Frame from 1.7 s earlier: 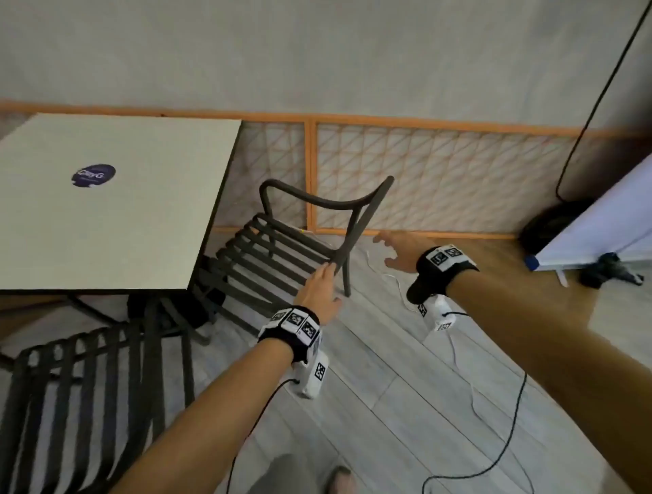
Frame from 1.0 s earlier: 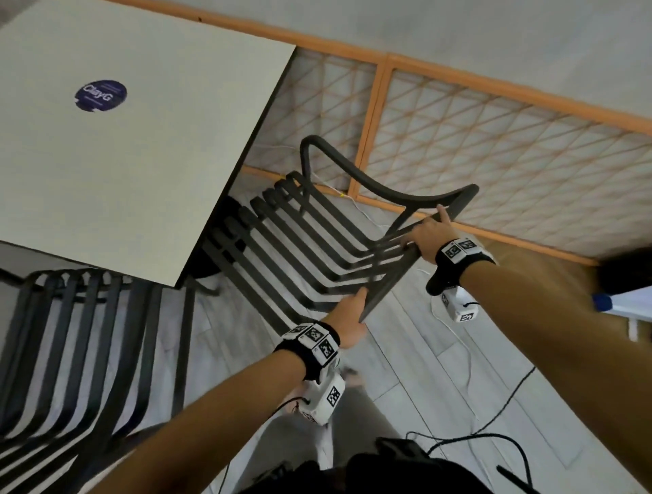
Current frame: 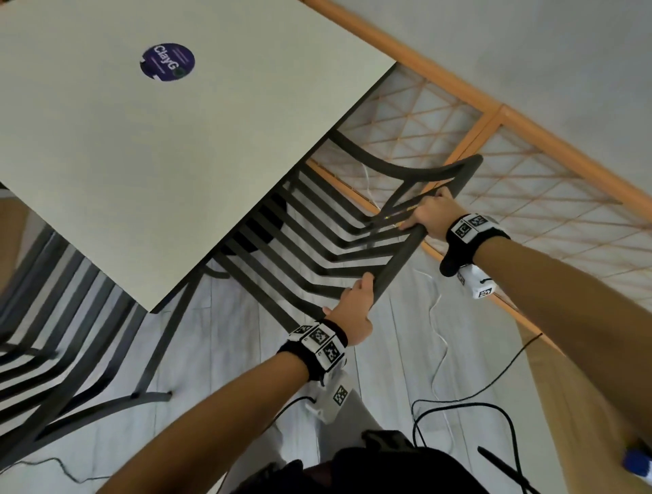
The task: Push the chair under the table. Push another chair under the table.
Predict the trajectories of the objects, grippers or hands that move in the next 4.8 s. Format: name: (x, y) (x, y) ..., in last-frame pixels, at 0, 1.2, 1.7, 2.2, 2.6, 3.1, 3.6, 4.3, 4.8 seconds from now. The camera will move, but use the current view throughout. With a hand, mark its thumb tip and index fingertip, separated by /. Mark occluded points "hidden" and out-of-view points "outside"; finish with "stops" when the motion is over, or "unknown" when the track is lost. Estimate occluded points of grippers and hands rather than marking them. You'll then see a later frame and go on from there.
dark metal slatted armchair: (341, 239) outside stops
dark metal slatted armchair: (71, 346) (71, 346) (71, 346) outside outside outside outside outside outside
left hand: (364, 321)/(380, 289) outside/(152, 470) unknown
right hand: (414, 221)/(399, 225) (285, 287)/(273, 289) unknown

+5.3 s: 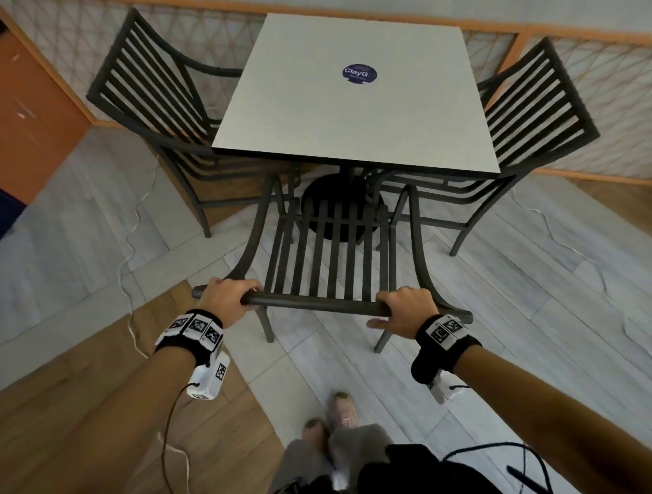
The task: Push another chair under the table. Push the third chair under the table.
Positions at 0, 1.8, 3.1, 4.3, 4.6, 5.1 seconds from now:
dark metal slatted armchair: (331, 260) hidden (333, 300) stops
dark metal slatted armchair: (188, 127) (176, 97) (183, 84) (208, 91) stops
left hand: (257, 303)/(263, 295) outside/(8, 139) (130, 41)/(138, 49) (151, 72)/(160, 77) (157, 74)/(158, 80) (162, 72)/(161, 75)
right hand: (366, 320)/(383, 310) (80, 71)/(103, 66) (97, 79)/(113, 69) (181, 121)/(183, 113) (191, 137)/(197, 138) (187, 140)/(197, 143)

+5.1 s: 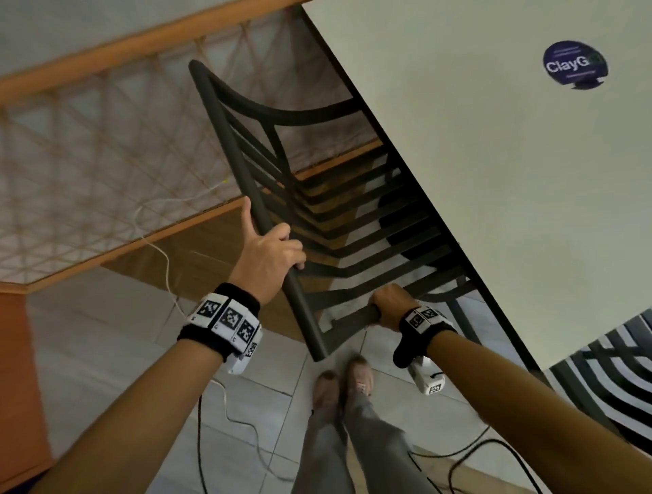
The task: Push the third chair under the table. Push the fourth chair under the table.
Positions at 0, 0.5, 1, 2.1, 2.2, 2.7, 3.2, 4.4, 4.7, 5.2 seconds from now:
dark metal slatted armchair: (609, 382) (609, 382) (609, 382) (619, 378) (622, 384) (617, 387) (630, 388) (594, 328) stops
dark metal slatted armchair: (326, 219) (323, 226) (342, 235) (342, 235) (342, 235) (342, 235) (342, 235) (342, 235) hidden hidden
left hand: (293, 257)/(299, 265) (280, 278)/(301, 239) (341, 378)/(295, 325) (626, 403)/(573, 394) (620, 410)/(574, 394) (596, 411)/(558, 392) (627, 419)/(581, 403) outside outside outside
right hand: (364, 322)/(372, 312) (379, 331)/(377, 299) (545, 413)/(552, 377) outside outside outside outside outside outside outside

